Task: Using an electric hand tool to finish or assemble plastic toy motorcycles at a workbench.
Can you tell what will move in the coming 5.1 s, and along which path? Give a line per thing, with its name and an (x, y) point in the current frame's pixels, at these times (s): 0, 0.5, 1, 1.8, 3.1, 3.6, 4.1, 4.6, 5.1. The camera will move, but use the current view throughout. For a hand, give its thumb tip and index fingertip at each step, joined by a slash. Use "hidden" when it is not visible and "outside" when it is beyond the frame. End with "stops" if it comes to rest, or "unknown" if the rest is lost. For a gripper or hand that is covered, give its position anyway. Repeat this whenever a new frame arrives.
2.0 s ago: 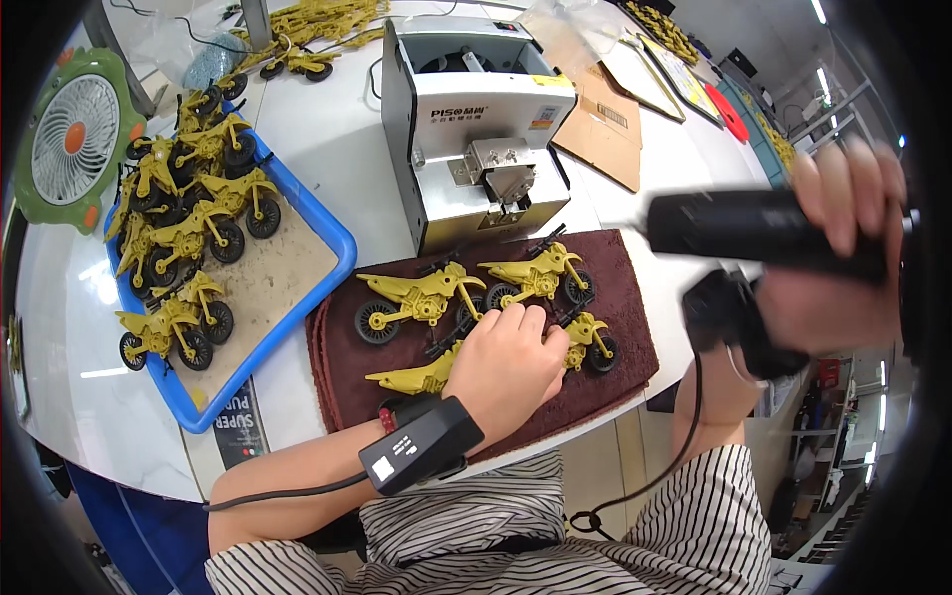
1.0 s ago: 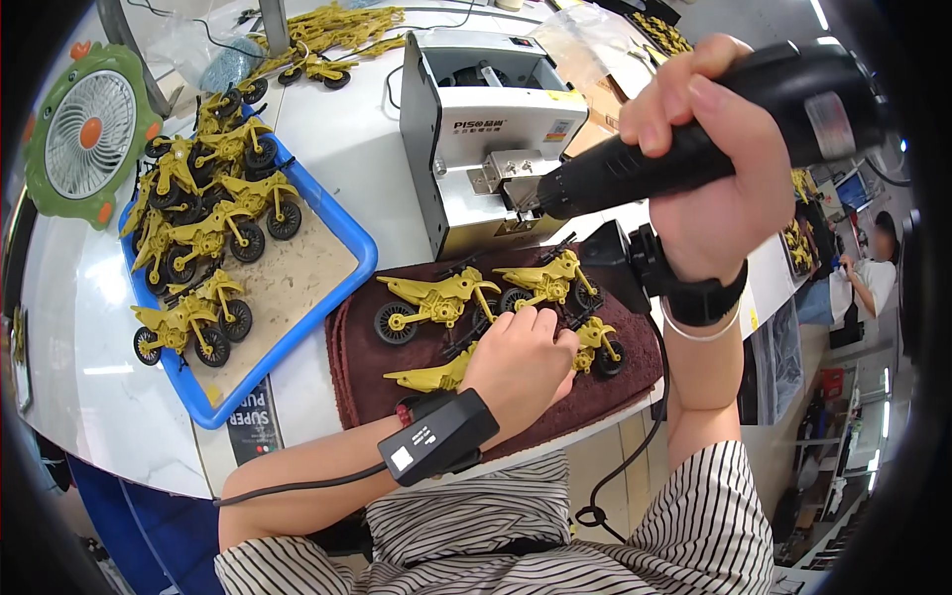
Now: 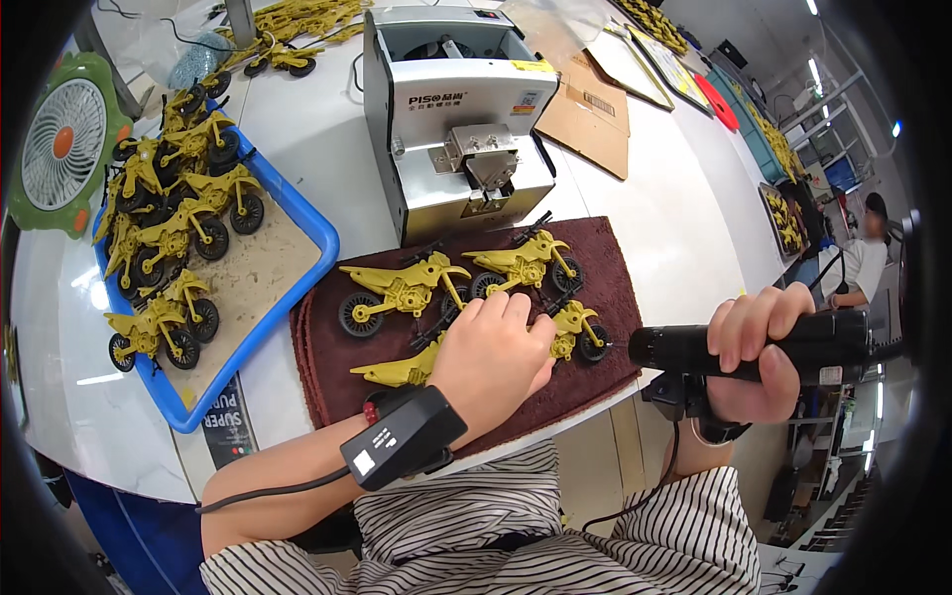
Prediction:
black electric screwdriver: (756, 348) (734, 350) (760, 412) (713, 138) (686, 369) (686, 377) (661, 382) (669, 398) (677, 108)
left hand: (542, 364)/(539, 333) (541, 366)/(541, 331) (532, 364)/(533, 329) (581, 380)/(594, 330) (591, 376)/(592, 332) (597, 377)/(602, 333) (598, 380)/(601, 335) (595, 379)/(601, 335) (586, 381)/(600, 330)
right hand: (768, 356)/(781, 320) (729, 364)/(749, 328) (732, 419)/(764, 396) (740, 81)/(714, 55) (689, 406)/(717, 350) (704, 426)/(740, 362) (661, 434)/(700, 382) (666, 464)/(716, 412) (749, 49)/(722, 20)

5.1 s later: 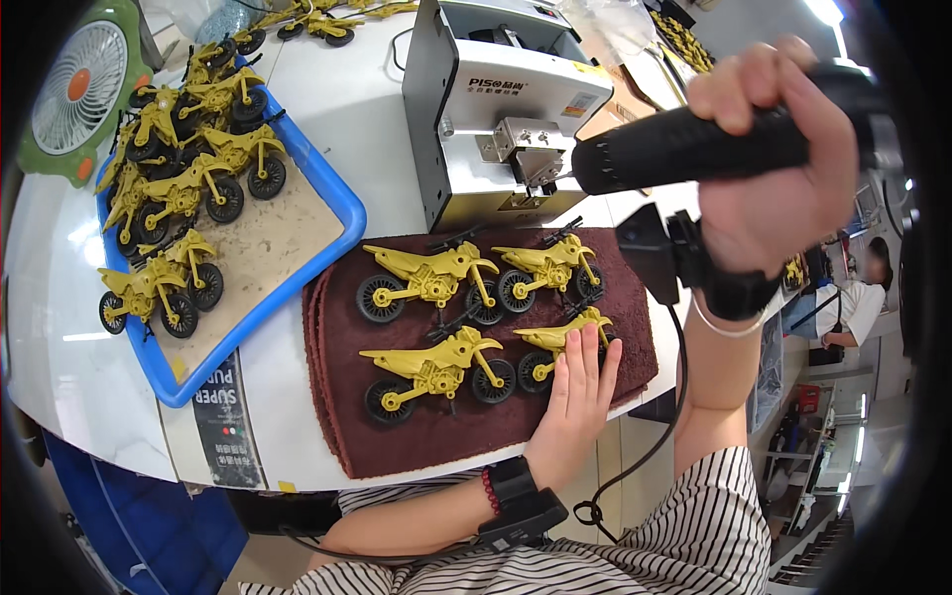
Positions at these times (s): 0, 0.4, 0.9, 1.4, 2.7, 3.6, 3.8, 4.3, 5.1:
black electric screwdriver: (736, 137) (708, 111) (718, 311) (696, 305) (734, 123) (571, 449) (525, 464) (465, 482) (789, 250)
left hand: (592, 389)/(612, 339) (592, 387)/(611, 340) (589, 399)/(591, 361) (587, 398)/(591, 360) (541, 450)/(521, 346) (513, 397)/(506, 346) (512, 398)/(504, 347) (512, 396)/(500, 341) (536, 455)/(525, 367)
right hand: (809, 99)/(786, 66) (723, 55)/(709, 34) (730, 318)/(743, 270) (658, 316)/(680, 272) (766, 74)/(750, 65) (555, 538)/(624, 435) (475, 523)/(533, 440) (396, 518)/(428, 458) unknown

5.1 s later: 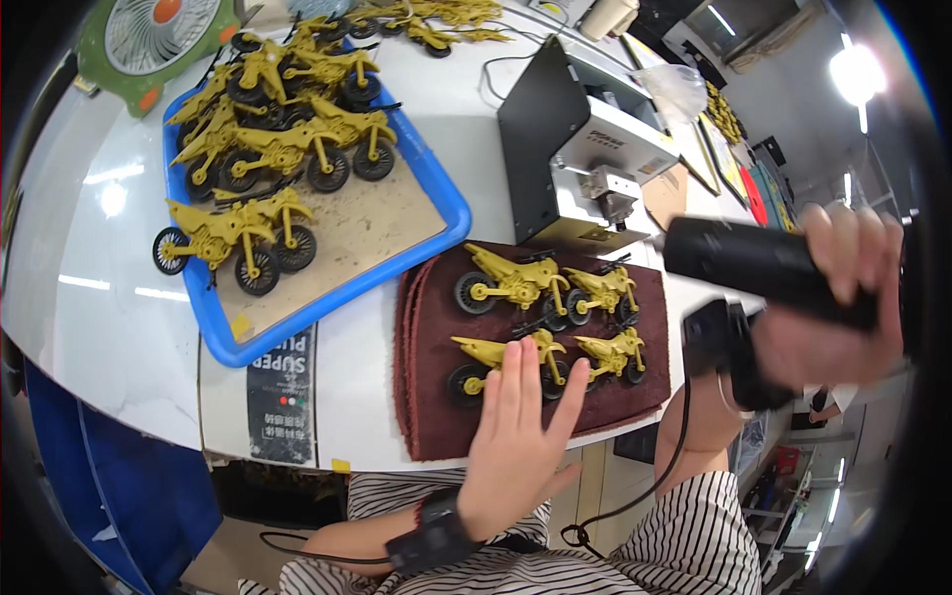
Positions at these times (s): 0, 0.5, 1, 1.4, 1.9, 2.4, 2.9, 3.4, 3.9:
black electric screwdriver: (776, 268) (740, 186) (713, 356) (681, 375) (661, 382) (746, 322) (736, 187) (726, 329) (696, 331)
left hand: (566, 448)/(571, 364) (538, 461)/(542, 373) (539, 458)/(533, 376) (536, 457)/(528, 384) (542, 452)/(525, 389) (542, 456)/(535, 385) (541, 444)/(529, 374) (538, 456)/(530, 380) (538, 455)/(527, 382)
right hand: (884, 289)/(879, 274) (757, 150)/(757, 136) (768, 369)/(781, 319) (687, 414)/(716, 355) (642, 440)/(674, 387) (854, 372)/(861, 348) (757, 157)/(751, 137) (749, 343)/(756, 301) (672, 347)/(693, 309)

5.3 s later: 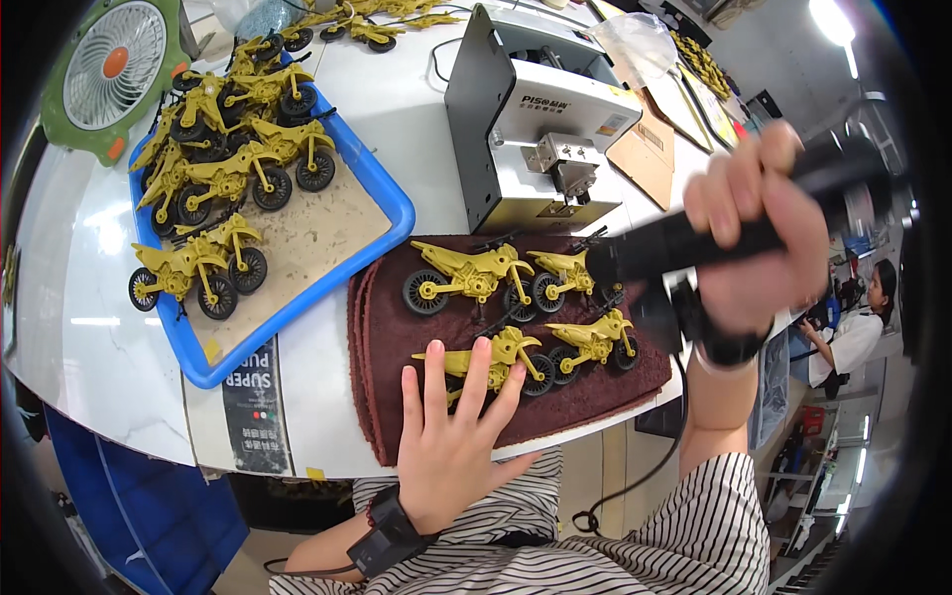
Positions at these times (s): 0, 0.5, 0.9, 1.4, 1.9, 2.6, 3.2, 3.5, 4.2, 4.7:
black electric screwdriver: (739, 223) (717, 381) (706, 375) (768, 429) (741, 149) (673, 334) (594, 280) (599, 267) (805, 185) (745, 143)
right hand: (786, 190)/(782, 164) (715, 418)/(751, 365) (688, 410)/(719, 365) (831, 485)/(829, 470) (767, 108)/(752, 84) (690, 372)/(710, 283) (497, 324)/(529, 251) (516, 288)/(540, 236) (839, 162)/(829, 140) (749, 105)/(743, 96)

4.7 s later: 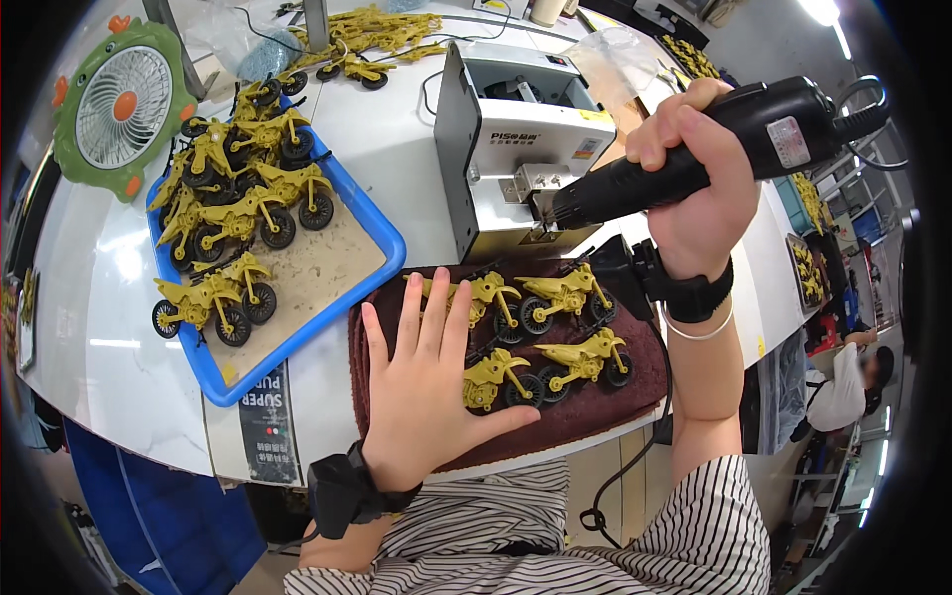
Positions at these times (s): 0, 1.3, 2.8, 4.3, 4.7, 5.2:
black electric screwdriver: (696, 156) (635, 256) (694, 163) (618, 305) (574, 304) (712, 165)
left hand: (531, 413)/(467, 293) (521, 406)/(478, 295) (477, 406)/(487, 350) (523, 400)/(487, 341) (512, 390)/(476, 346) (510, 388)/(493, 312)
right hand: (696, 116)/(692, 107) (563, 270)/(581, 215) (701, 139)/(691, 118) (560, 306)/(593, 261) (562, 348)/(591, 286) (749, 123)/(730, 99)

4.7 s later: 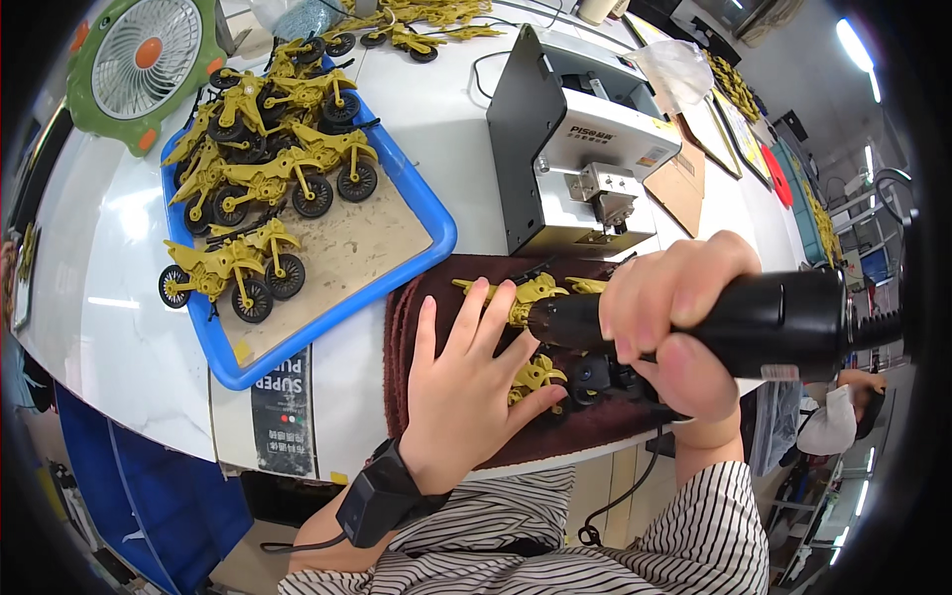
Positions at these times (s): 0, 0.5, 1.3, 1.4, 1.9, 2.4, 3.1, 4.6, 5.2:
black electric screwdriver: (692, 323) (797, 207) (776, 184) (767, 186) (747, 241) (706, 227) (833, 200) (659, 276) (819, 296)
left hand: (555, 393)/(522, 343) (554, 390)/(548, 311) (554, 389)/(549, 320) unknown
right hand: (679, 366)/(706, 306) (834, 179)/(820, 151) (800, 152)/(789, 133) (792, 150)/(781, 132) (745, 231)/(741, 189) (663, 221)/(670, 185) unknown

